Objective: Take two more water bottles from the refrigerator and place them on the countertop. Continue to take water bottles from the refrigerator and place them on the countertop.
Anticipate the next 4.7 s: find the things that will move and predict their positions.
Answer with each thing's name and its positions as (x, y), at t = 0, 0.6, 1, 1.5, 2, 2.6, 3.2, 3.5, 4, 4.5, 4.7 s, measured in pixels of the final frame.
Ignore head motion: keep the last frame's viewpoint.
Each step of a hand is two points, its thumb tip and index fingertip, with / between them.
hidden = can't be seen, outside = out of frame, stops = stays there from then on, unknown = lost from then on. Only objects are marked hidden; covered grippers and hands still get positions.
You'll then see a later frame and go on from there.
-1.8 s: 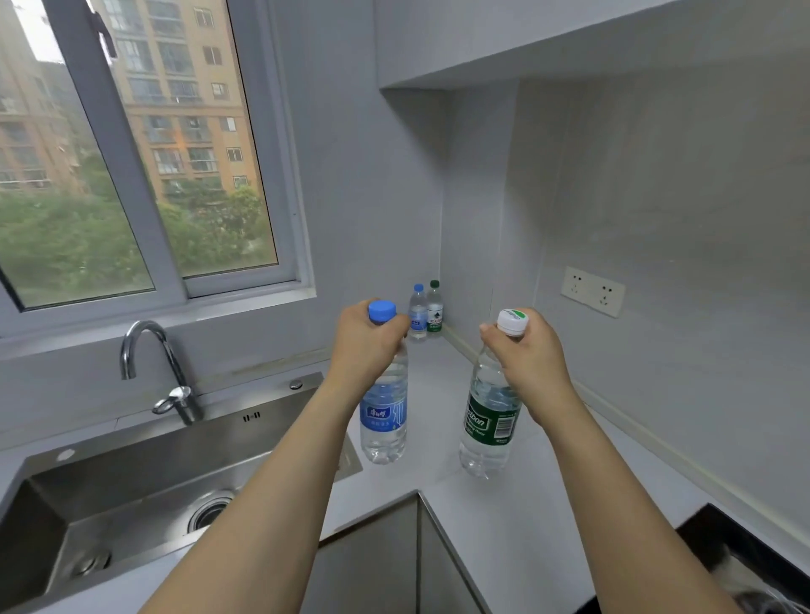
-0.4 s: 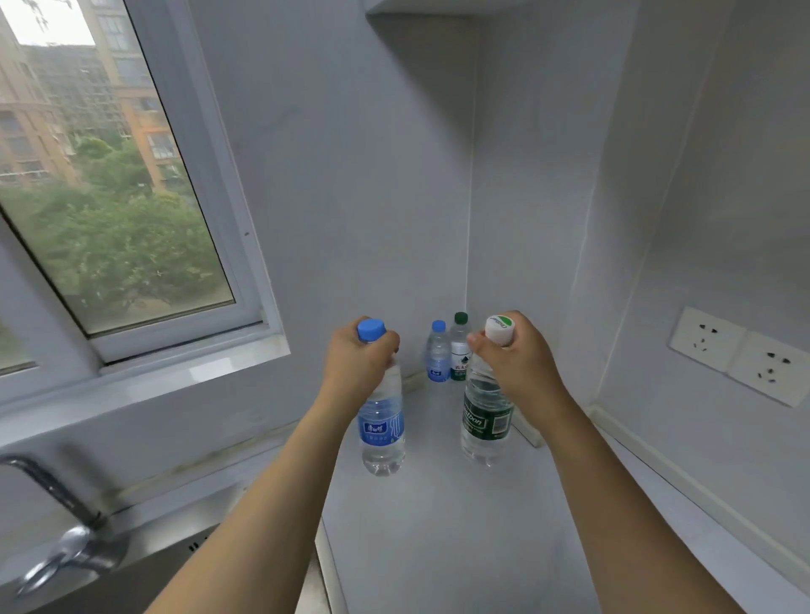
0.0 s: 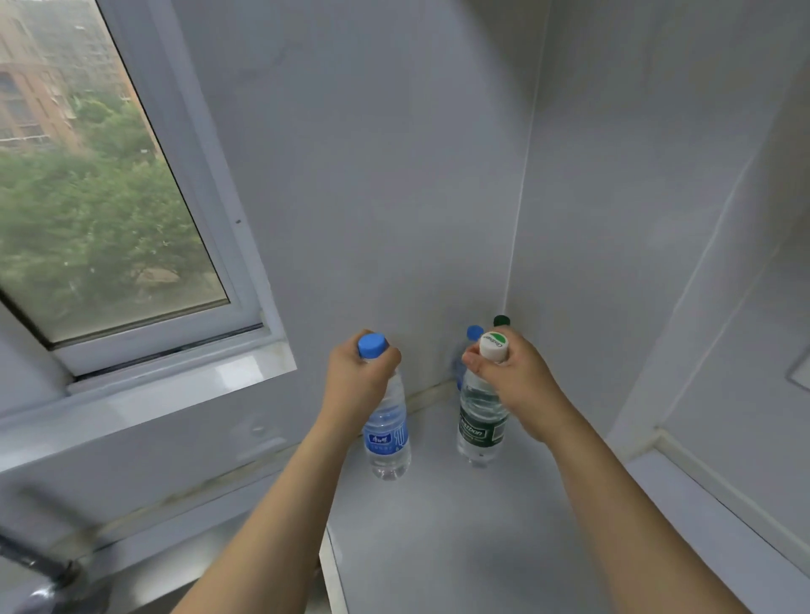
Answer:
blue-capped water bottle with blue label: (385, 418) (397, 403) (404, 400) (404, 404) (418, 396) (420, 394) (411, 377) (411, 377) (411, 377) hidden hidden
white-capped water bottle with dark green label: (482, 408) (448, 368) (442, 376) (442, 377) (445, 373) (445, 373) (445, 373) (445, 373) (445, 373) (445, 373) hidden
left hand: (390, 356)/(382, 362) (399, 356)/(393, 359) (406, 353)/(408, 351) (408, 359)/(408, 357) (427, 351)/(424, 354) (435, 352)/(429, 350) (461, 372)/(452, 347) (572, 400)/(560, 364) outside outside unknown
right hand: (461, 351)/(473, 347) (435, 338)/(442, 331) (428, 347)/(433, 342) (427, 354)/(437, 330) (449, 389)/(459, 364) (447, 401)/(462, 375) (532, 415)/(553, 379) (671, 467)/(698, 418) outside unknown

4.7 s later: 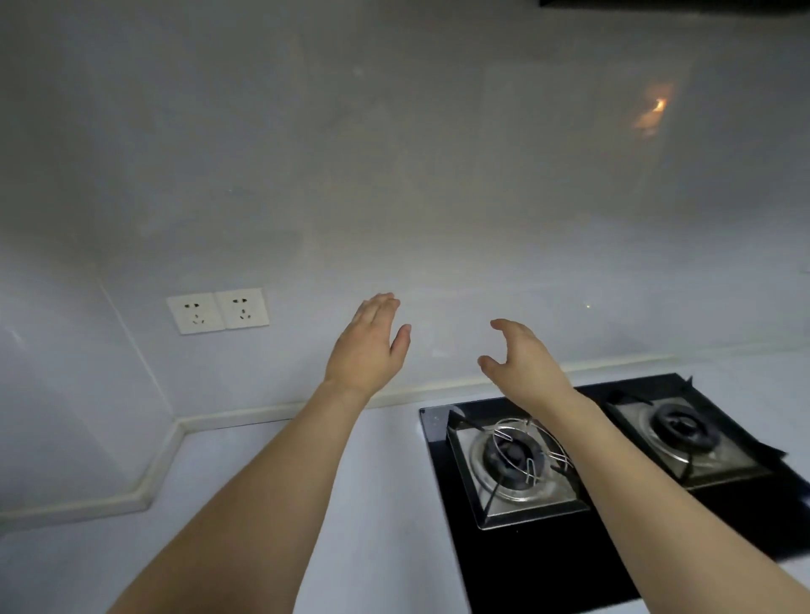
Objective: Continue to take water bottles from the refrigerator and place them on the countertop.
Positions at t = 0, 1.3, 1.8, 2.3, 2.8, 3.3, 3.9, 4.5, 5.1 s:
left hand: (401, 325)/(393, 301) outside outside outside outside unknown
right hand: (482, 355)/(493, 318) outside outside outside outside unknown

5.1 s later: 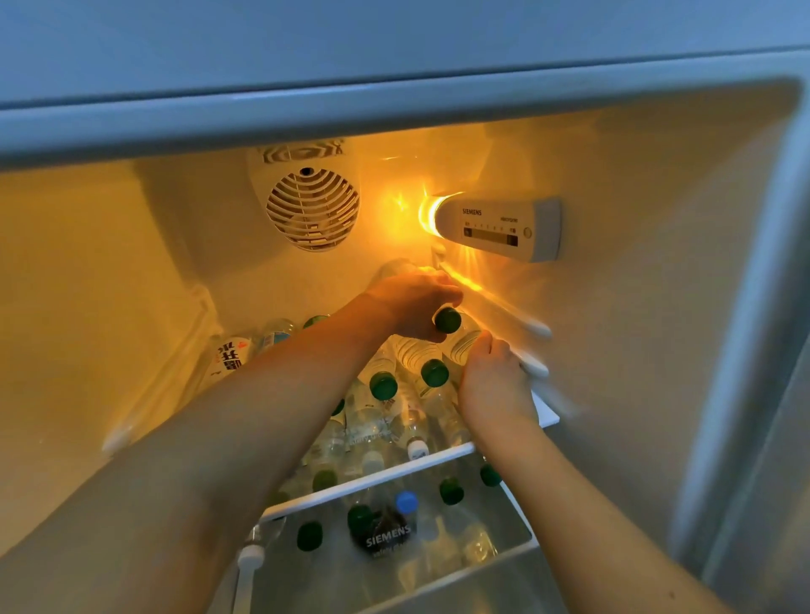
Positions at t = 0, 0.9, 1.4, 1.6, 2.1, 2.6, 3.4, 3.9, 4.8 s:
clear green-capped water bottle with small label: (424, 301) (397, 301) (369, 303) (341, 324) (172, 583) outside hidden hidden hidden
green-capped water bottle with white and green label: (468, 347) (463, 327) (520, 353) (540, 380) outside outside hidden hidden hidden
left hand: (444, 334)/(456, 303) (418, 331)/(433, 297) (412, 328)/(416, 291) (400, 348)/(396, 310) (195, 501)/(205, 468) outside unknown
right hand: (478, 366)/(483, 339) (471, 323)/(483, 305) (512, 264)/(545, 243) (529, 240)/(569, 234) (427, 428)/(506, 443) outside unknown

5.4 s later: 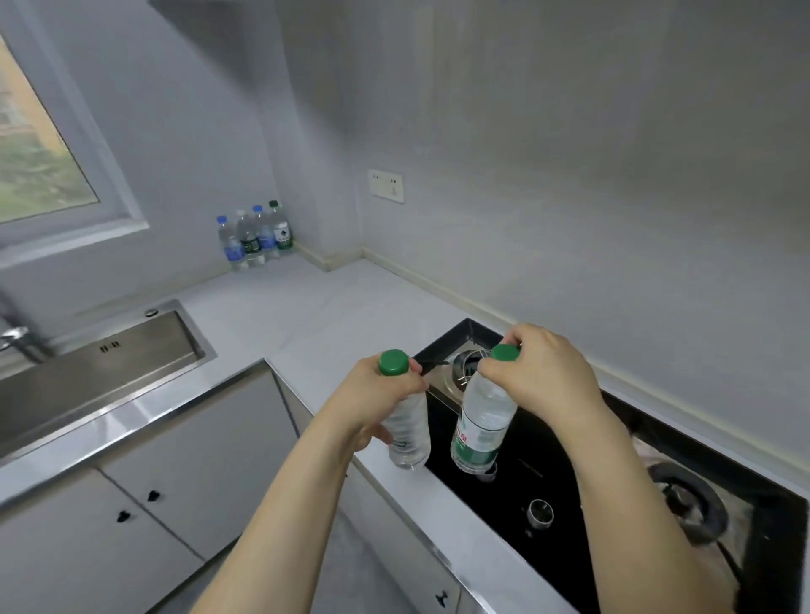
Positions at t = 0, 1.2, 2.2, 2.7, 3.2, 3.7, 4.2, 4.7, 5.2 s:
clear green-capped water bottle with small label: (404, 418) (287, 297) (173, 272) (192, 240) (196, 233) (171, 242) (165, 243) (168, 250) (185, 245)
green-capped water bottle with white and green label: (483, 415) (361, 305) (257, 280) (265, 257) (265, 254) (226, 258) (226, 263) stops
left hand: (425, 381)/(423, 374) (295, 275)/(296, 271) (181, 256)/(182, 250) (196, 226)/(197, 221) (202, 221)/(202, 216) (177, 233)/(176, 228) (170, 233)/(173, 233) (174, 243)/(173, 238) (192, 234)/(190, 231)
right hand: (484, 362)/(503, 358) (337, 252)/(344, 251) (216, 228)/(222, 226) (235, 209)/(243, 206) (234, 208)/(239, 206) (198, 216)/(202, 213) (201, 227)/(204, 225) (198, 229)/(202, 226) (210, 250)/(225, 234)

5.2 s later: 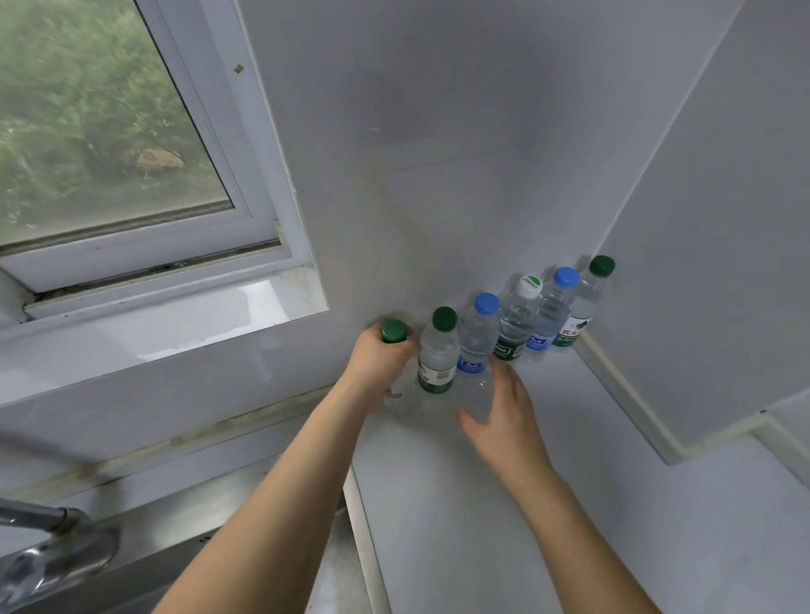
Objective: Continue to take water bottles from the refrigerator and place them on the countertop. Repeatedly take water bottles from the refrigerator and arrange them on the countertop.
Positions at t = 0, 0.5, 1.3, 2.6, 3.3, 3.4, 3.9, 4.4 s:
left hand: (417, 342)/(414, 334) (419, 338)/(418, 328) (517, 365)/(485, 296) unknown
right hand: (455, 408)/(490, 356) (447, 406)/(484, 358) (666, 502)/(734, 422) unknown

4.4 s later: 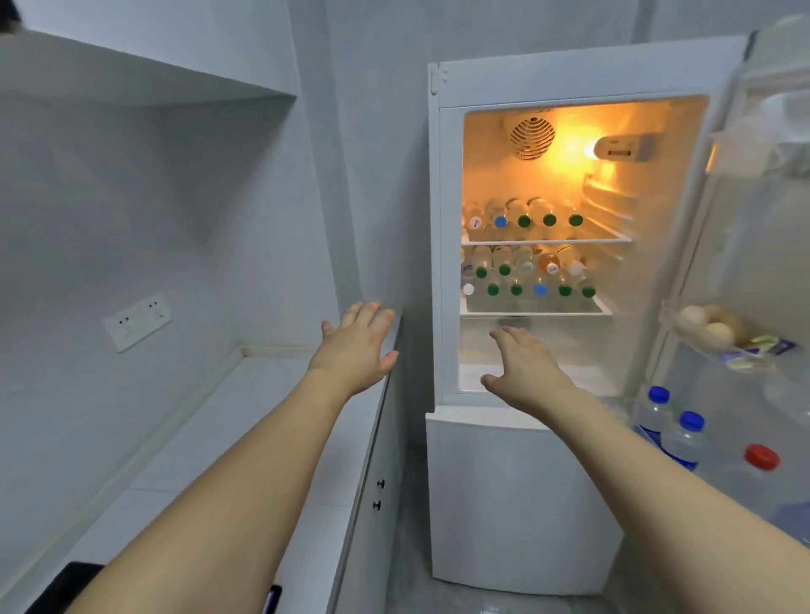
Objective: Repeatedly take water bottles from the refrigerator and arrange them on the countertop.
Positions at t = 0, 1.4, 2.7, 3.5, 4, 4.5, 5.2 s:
green-capped water bottle with white and green label: (542, 211) (542, 211) (540, 189) (550, 192) (529, 206) (501, 226) (305, 336)
unlabeled ribbed green-capped water bottle: (567, 213) (567, 213) (578, 186) (586, 192) (597, 189) (565, 219) (396, 307)
left hand: (393, 348)/(386, 311) (540, 227)/(541, 205) (563, 182)/(557, 171) (564, 152)/(558, 155) unknown
right hand: (483, 373)/(493, 330) (565, 230)/(575, 216) (586, 172)/(596, 170) (583, 154)/(590, 152) (598, 148)/(600, 150) (559, 172)/(562, 172) (377, 252)/(378, 248)

